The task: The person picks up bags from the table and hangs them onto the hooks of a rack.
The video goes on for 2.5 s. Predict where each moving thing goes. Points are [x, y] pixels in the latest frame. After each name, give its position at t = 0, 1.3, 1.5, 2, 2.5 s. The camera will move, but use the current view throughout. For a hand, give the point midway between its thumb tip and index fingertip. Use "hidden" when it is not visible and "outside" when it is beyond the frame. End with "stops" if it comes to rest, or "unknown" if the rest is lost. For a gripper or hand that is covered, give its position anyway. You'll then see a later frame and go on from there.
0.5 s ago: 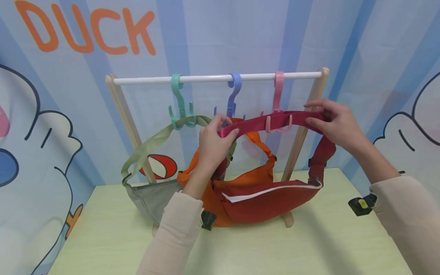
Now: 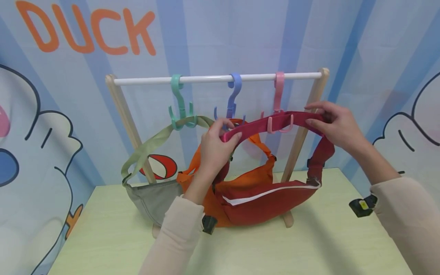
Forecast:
left hand: [235, 131] [242, 143] [243, 145] [244, 150] [244, 152]
right hand: [299, 116] [298, 122] [298, 123] [297, 126] [298, 127]

